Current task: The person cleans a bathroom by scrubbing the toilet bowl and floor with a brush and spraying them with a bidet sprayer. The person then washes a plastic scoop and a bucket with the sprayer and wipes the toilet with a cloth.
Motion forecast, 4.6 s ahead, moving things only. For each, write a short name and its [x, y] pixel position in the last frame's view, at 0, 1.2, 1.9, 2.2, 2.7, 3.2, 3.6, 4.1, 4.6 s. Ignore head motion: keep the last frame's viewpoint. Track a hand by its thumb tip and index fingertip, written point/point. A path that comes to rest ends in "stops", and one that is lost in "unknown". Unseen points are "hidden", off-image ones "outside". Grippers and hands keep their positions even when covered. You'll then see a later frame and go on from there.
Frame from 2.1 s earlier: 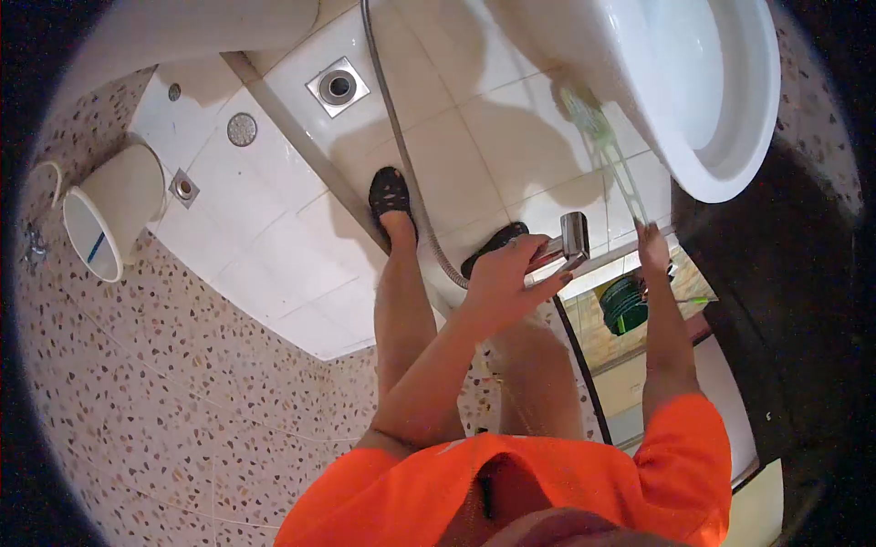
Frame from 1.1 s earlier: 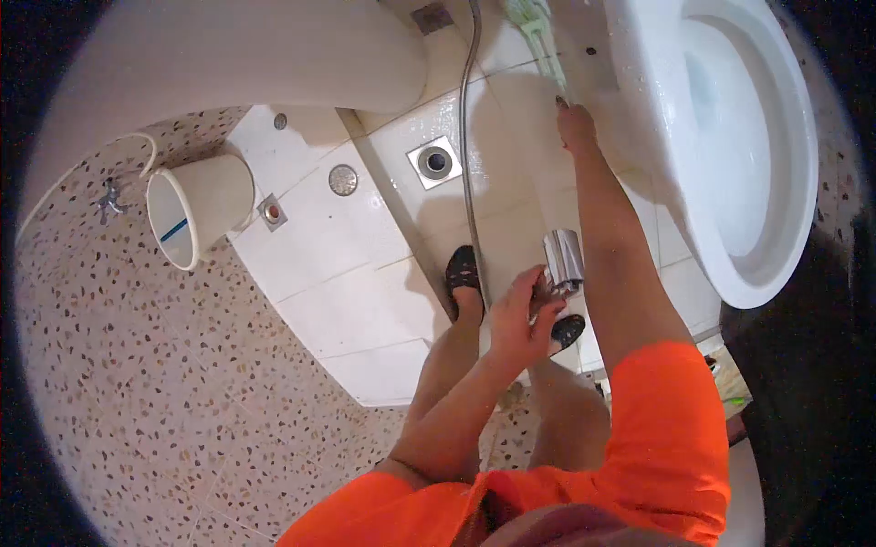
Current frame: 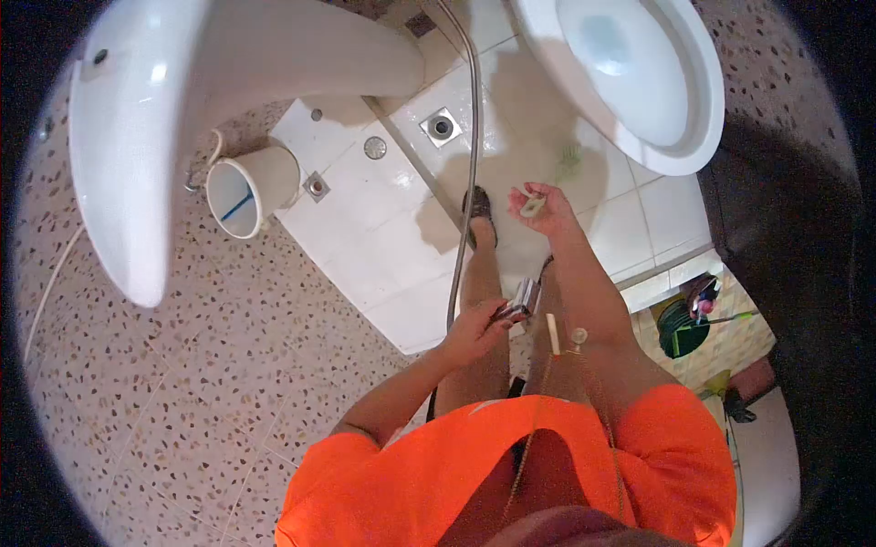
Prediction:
chrome bidet sprayer: [516, 306] outside outside outside outside [590, 70] [617, 210] [642, 276] [812, 146]
light green long-handled brush: [550, 185] [626, 262] [637, 266] [641, 268] [647, 282] [665, 360] [696, 383] [694, 350] [694, 350]
left hand: [505, 322]/[504, 300] outside outside outside outside [588, 79]/[573, 80] [621, 222]/[605, 214] [644, 282]/[632, 264] [816, 158]/[798, 139]
right hand: [530, 188]/[522, 189] [627, 318]/[626, 321] [639, 324]/[638, 324] [644, 323]/[644, 328] [655, 329]/[650, 332] [673, 388]/[667, 387] [716, 421]/[711, 426] [672, 350]/[683, 344] [645, 351]/[646, 350]

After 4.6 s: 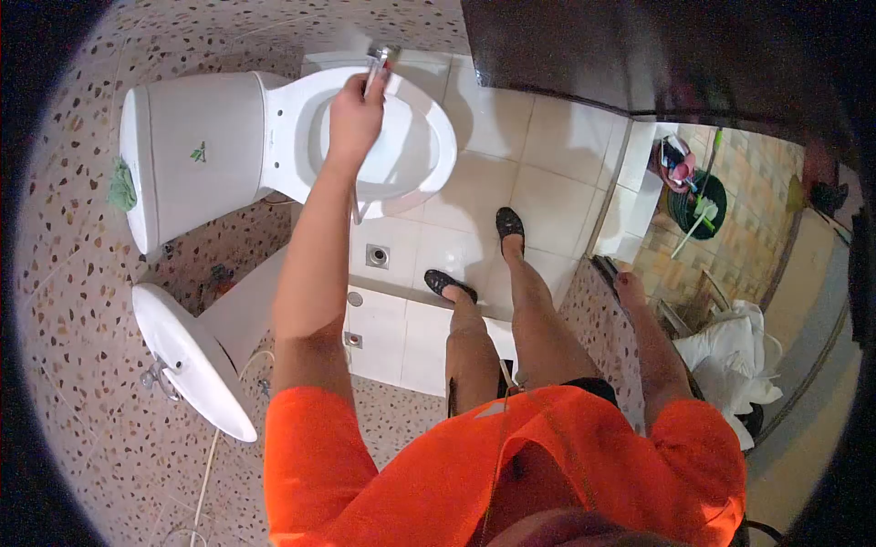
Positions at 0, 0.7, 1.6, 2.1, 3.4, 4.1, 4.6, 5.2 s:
chrome bidet sprayer: [375, 71] [319, 126] [317, 271] [241, 286] [373, 304] [399, 326] [416, 309] [517, 344]
left hand: [377, 78]/[372, 89] [328, 149]/[335, 151] [352, 340]/[348, 336] [455, 397]/[462, 394] [486, 335]/[494, 330] [531, 315]/[538, 308] [537, 324]/[545, 315] [583, 329]/[586, 319]
right hand: [618, 282]/[621, 279] [587, 260]/[588, 256] [313, 266]/[319, 270] [209, 290]/[219, 287] [373, 306]/[377, 296] [405, 328]/[403, 320] [415, 315]/[411, 300] [515, 343]/[512, 340]

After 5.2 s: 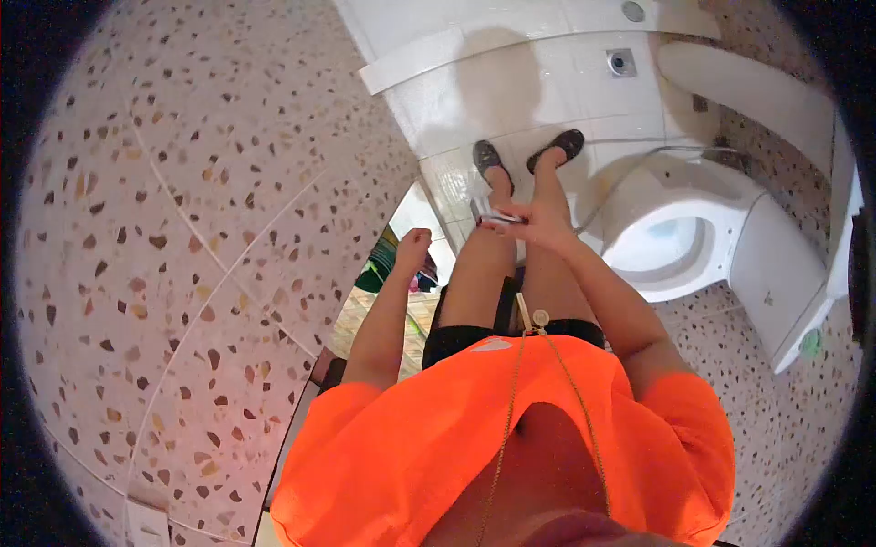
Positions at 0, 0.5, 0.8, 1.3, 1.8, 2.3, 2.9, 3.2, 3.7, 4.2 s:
chrome bidet sprayer: [494, 216] [440, 200] [556, 115] [636, 94] [778, 82] [725, 102] [678, 131] [668, 132] [665, 133] [661, 133]
round perforated metal drain cover: [632, 11] [632, 11] [632, 11] [632, 11] [632, 11] [632, 11] [636, 6] [633, 54] [629, 58] [626, 60]
left hand: [427, 233]/[428, 233] [408, 237]/[410, 240] [405, 221]/[407, 219] [533, 59]/[535, 58] [540, 45]/[534, 47] [634, 4]/outside [640, 13]/[638, 8] [632, 61]/[637, 60] [624, 65]/[629, 62] [618, 81]/[625, 67]
right hand: [504, 230]/[499, 210] [452, 213]/[455, 187] [548, 139]/[554, 122] [641, 108]/[636, 96] [774, 83]/[774, 84] [727, 95]/[721, 102] [681, 131]/[674, 136] [669, 129]/[664, 136] [668, 132]/[660, 138] [663, 133]/[660, 138]

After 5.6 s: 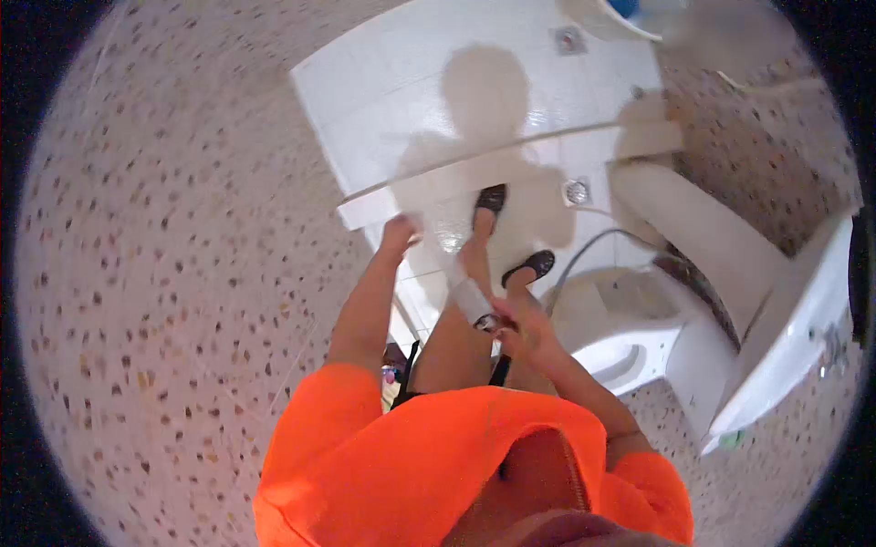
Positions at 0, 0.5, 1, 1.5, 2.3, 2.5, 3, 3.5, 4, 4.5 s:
chrome bidet sprayer: [491, 320] [515, 282] [513, 301] [599, 234] [425, 304] [399, 301] [366, 308] [338, 323] [328, 332] [357, 293]
left hand: [413, 219]/[416, 217] [377, 290]/[376, 290] [417, 332]/[416, 330] [412, 335]/[411, 332] [359, 321]/[361, 317] [358, 321]/[360, 316] [361, 320]/[361, 318] [365, 317]/[367, 315] stops
right hand: [507, 322]/[503, 297] [526, 288]/[518, 288] [529, 312]/[520, 297] [607, 244]/[600, 241] [428, 320]/[422, 290] [408, 322]/[402, 289] [378, 325]/[371, 293] [348, 334]/[338, 306] [339, 343]/[330, 315] [360, 308]/[366, 284]

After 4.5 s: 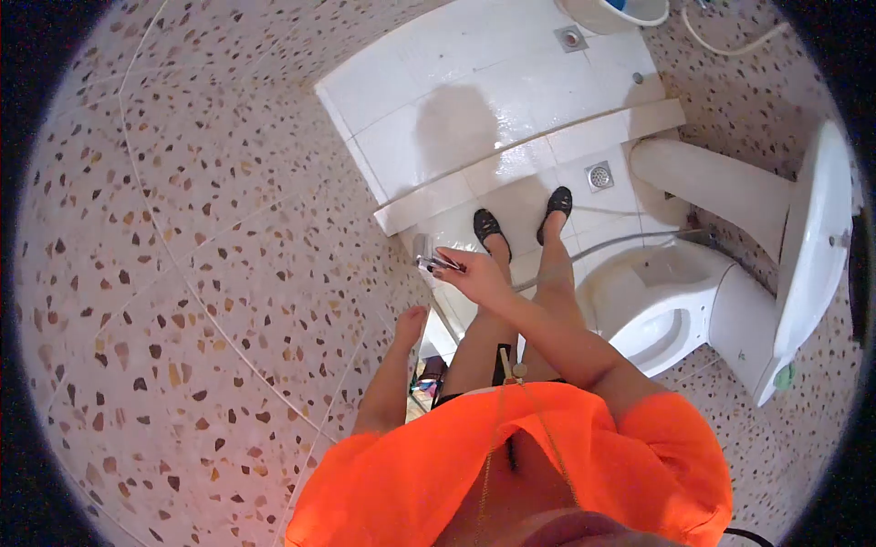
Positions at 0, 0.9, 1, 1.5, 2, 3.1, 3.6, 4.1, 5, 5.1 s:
chrome bidet sprayer: [434, 260] [499, 253] [520, 241] [593, 225] [720, 215] [688, 224] [631, 232] [536, 251] [438, 328] [436, 330]
left hand: [425, 311]/[425, 310] [420, 312]/[421, 309] [422, 311]/[420, 311] [418, 310]/[420, 309] [420, 309]/[421, 309] [422, 310]/[423, 308] [423, 306]/[425, 306] [431, 314]/[429, 317] [391, 263]/[392, 262] [374, 228]/[379, 226]
right hand: [439, 274]/[442, 250] [497, 266]/[502, 252] [520, 254]/[526, 240] [584, 244]/[591, 227] [726, 217]/[717, 211] [694, 234]/[683, 227] [629, 239]/[623, 231] [539, 262]/[542, 239] [450, 338]/[435, 311] [448, 343]/[433, 315]

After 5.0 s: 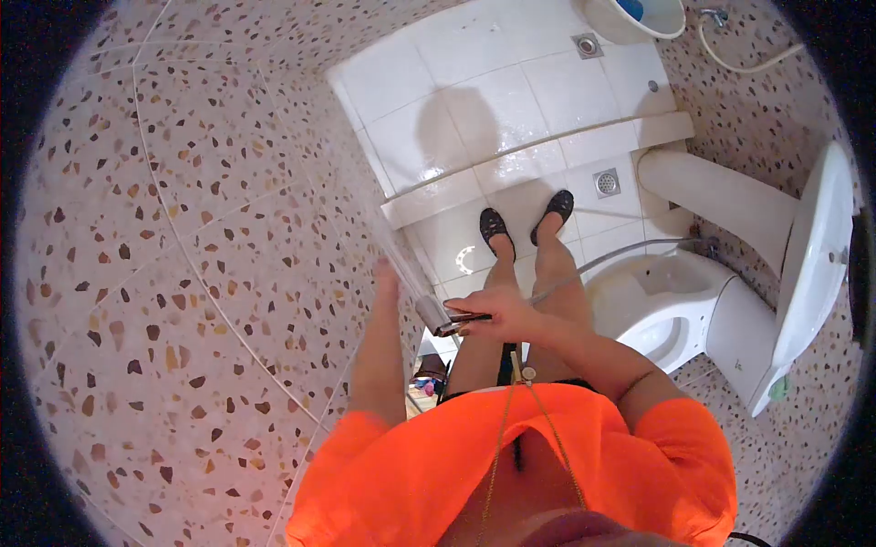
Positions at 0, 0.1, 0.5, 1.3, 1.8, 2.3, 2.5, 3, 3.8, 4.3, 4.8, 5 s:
chrome bidet sprayer: [453, 321] [452, 323] [476, 254] [652, 122] [720, 22] [704, 2] [692, 2] [689, 9] [708, 12] outside [720, 6] [737, 22]
blue plastic scoop: [631, 8] [631, 8] [631, 8] [631, 8] [631, 8] outside outside [640, 12] [642, 7] outside outside outside
left hand: [399, 256]/[400, 255] [386, 219]/[390, 217] [383, 171]/[385, 170] [600, 82]/[598, 86] [650, 3]/[646, 4] outside [656, 3]/[654, 2] [638, 15]/[635, 13] [642, 0]/[636, 2] outside outside outside
right hand: [465, 332]/[451, 304] [464, 336]/[449, 307] [487, 269]/[474, 238] [655, 127]/[646, 120] [717, 20]/[716, 21] outside/[701, 6] outside/[691, 9] [696, 9]/[690, 14] [711, 12]/[704, 12] outside [724, 9]/[716, 6] [737, 23]/[730, 18]

